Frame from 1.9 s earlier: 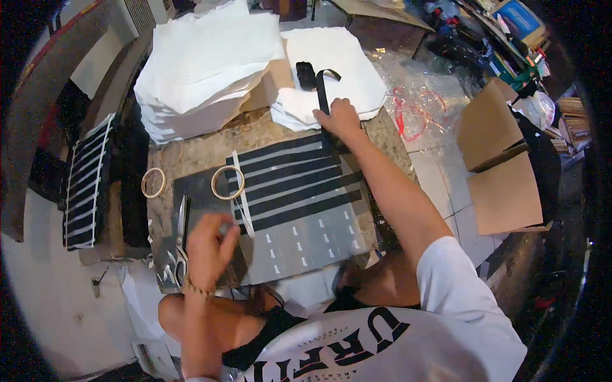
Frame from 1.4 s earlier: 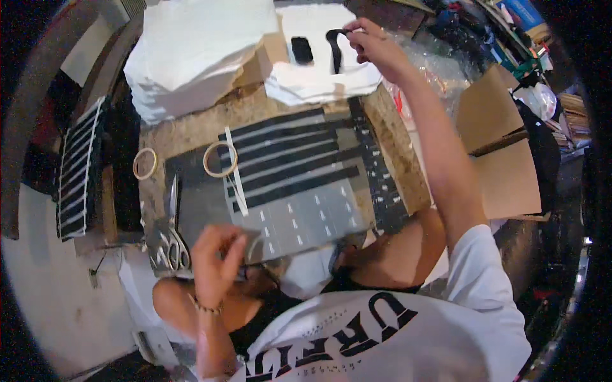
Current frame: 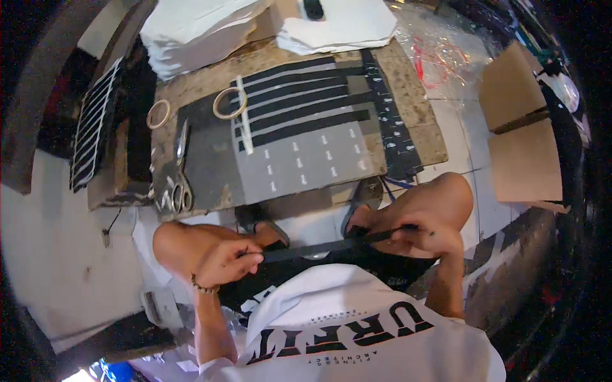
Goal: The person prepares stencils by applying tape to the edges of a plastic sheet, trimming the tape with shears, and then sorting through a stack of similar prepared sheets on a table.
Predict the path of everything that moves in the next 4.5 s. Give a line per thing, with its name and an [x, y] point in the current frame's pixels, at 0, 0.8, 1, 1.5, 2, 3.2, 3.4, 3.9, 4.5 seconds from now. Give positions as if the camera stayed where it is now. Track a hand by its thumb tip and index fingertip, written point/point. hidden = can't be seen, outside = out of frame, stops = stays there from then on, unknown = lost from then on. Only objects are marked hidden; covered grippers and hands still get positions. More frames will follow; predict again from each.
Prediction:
black fabric strip: [325, 248] [382, 294] [364, 249] [321, 155] [313, 155] [256, 195] [284, 149] [311, 152] [293, 151]
left hand: [260, 257]/[261, 259] [276, 279]/[272, 274] [252, 234]/[248, 229] [228, 165]/[221, 163] [230, 166]/[224, 170] [204, 165]/[200, 168] [207, 162]/[205, 166] [234, 172]/[226, 163] [239, 172]/[234, 168]
right hand: [397, 237]/[391, 234] [448, 252]/[451, 249] [432, 215]/[435, 212] [377, 139]/[384, 136] [373, 117]/[388, 83] [345, 124]/[345, 124] [393, 119]/[392, 114] [369, 144]/[369, 133] [381, 144]/[382, 136]

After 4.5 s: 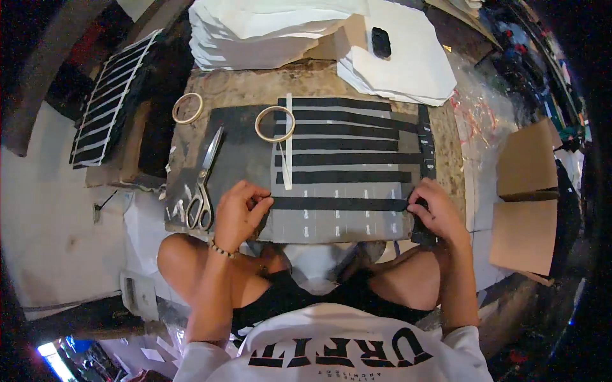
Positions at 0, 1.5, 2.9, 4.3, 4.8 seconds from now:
left hand: [269, 201]/[265, 195] [382, 216]/[382, 184] [390, 222]/[391, 208] [264, 144]/[267, 130] [270, 141]/[269, 136]
right hand: [413, 207]/[417, 200] [406, 213]/[409, 205] [417, 214]/[423, 206] [302, 234]/[295, 213] [293, 232]/[291, 212]

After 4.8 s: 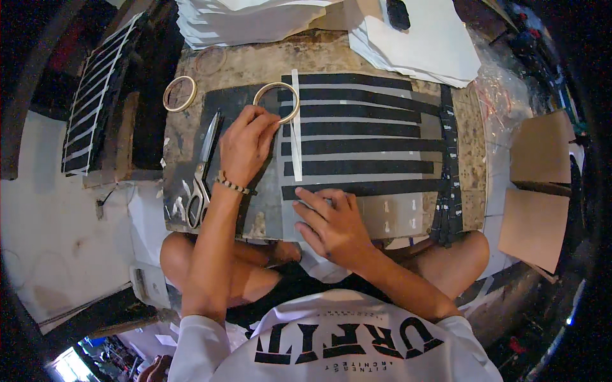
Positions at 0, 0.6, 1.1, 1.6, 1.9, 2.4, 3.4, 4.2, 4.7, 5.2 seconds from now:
black fabric strip: [360, 188] [362, 188] [370, 168] [361, 184] [358, 188] [360, 187] [357, 186] [358, 186] [365, 185] [375, 186]
left hand: [276, 125]/[274, 119] [284, 196]/[279, 185] [274, 175]/[266, 156] [272, 184]/[270, 179] [281, 187]/[274, 183] [280, 189]/[274, 186] [281, 191]/[275, 188] [282, 191]/[278, 186] [278, 192]/[279, 183] [275, 195]/[277, 184]
right hand: [305, 228]/[302, 207] [424, 188]/[427, 178] [448, 185]/[454, 175] [437, 172]/[437, 167] [434, 181]/[434, 173] [437, 184]/[438, 176] [435, 185]/[435, 176] [435, 184]/[436, 176] [431, 184]/[434, 177] [429, 184]/[430, 177]

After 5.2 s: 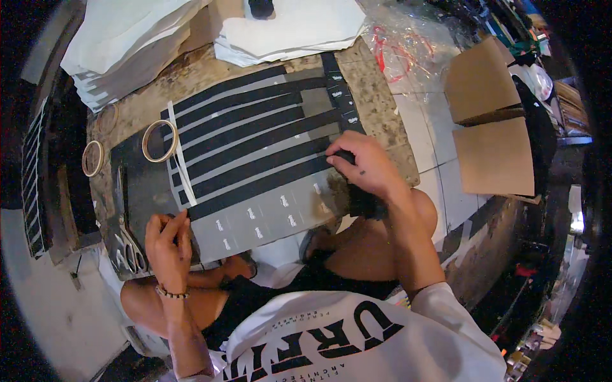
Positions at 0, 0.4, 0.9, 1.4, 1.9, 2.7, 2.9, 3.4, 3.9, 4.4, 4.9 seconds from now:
thin roll of tape: [160, 140] [160, 140] [160, 140] [160, 140] [160, 140] [160, 140] [160, 141] [139, 168] [157, 206] [164, 215] [170, 192]
left hand: [184, 224]/[182, 214] [184, 225]/[182, 214] [184, 224]/[182, 213] [188, 223]/[184, 215] [187, 222]/[185, 214] [178, 205]/[173, 198] [153, 151]/[141, 145] [121, 171]/[110, 161] [138, 209]/[128, 201] [146, 216]/[137, 209] [153, 191]/[147, 184]
right hand: [333, 161]/[333, 153] [333, 160]/[332, 153] [335, 160]/[334, 154] [338, 160]/[339, 153] [240, 214]/[223, 205] [228, 223]/[212, 212] [226, 222]/[212, 212] [224, 217]/[208, 208] [224, 219]/[210, 211] [231, 214]/[205, 212] [234, 213]/[203, 215]

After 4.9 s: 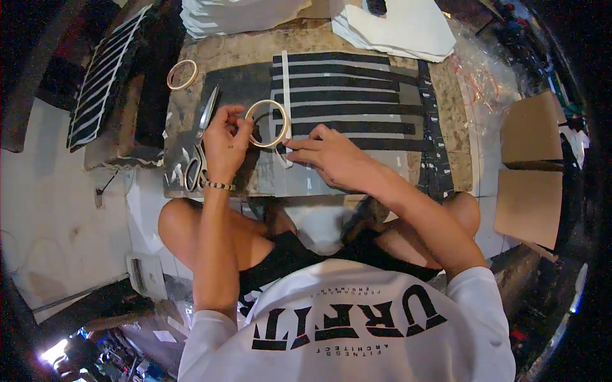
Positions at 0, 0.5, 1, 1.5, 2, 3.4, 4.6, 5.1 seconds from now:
thin roll of tape: [266, 123] [268, 118] [276, 112] [277, 104] [279, 96] [289, 98] stops
left hand: [247, 118]/[241, 110] [253, 113]/[249, 108] [262, 103]/[260, 98] [264, 94]/[262, 87] [265, 86]/[264, 81] [242, 233]/[238, 205] [512, 223]/[501, 227] [512, 238]/[508, 235]
right hand: [319, 161]/[291, 154] [310, 160]/[289, 151] [310, 160]/[289, 149] [303, 168]/[302, 155] [304, 168]/[304, 157] [453, 335]/[449, 331] [531, 281]/[527, 279] [511, 240]/[507, 235]

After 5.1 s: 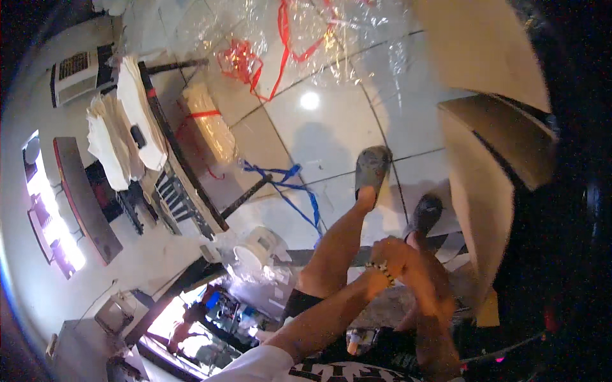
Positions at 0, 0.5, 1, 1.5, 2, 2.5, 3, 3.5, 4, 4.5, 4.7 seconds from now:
plastic-wrapped bundle of sheets tied with red ribbon: [210, 122] [210, 122] [210, 122] [213, 106] [227, 101] [259, 90] [225, 107] [215, 101] hidden hidden hidden
left hand: [404, 252]/[401, 244] [405, 230]/[402, 216] [284, 130]/[281, 124] [227, 107]/[210, 109] [269, 123]/[267, 122] [317, 107]/[312, 107] [248, 134]/[238, 132] [255, 112]/[243, 109] [300, 273]/[305, 270] [294, 329]/[302, 322] [331, 338]/[337, 335]
right hand: [397, 255]/[401, 243] [393, 235]/[393, 222] [386, 153]/[387, 127] [341, 60]/[338, 23] [344, 60]/[337, 23] [363, 49]/[341, 22] [349, 62]/[342, 25] [337, 45]/[336, 21] [432, 94]/[438, 90] [390, 151]/[401, 139] [320, 196]/[337, 173]

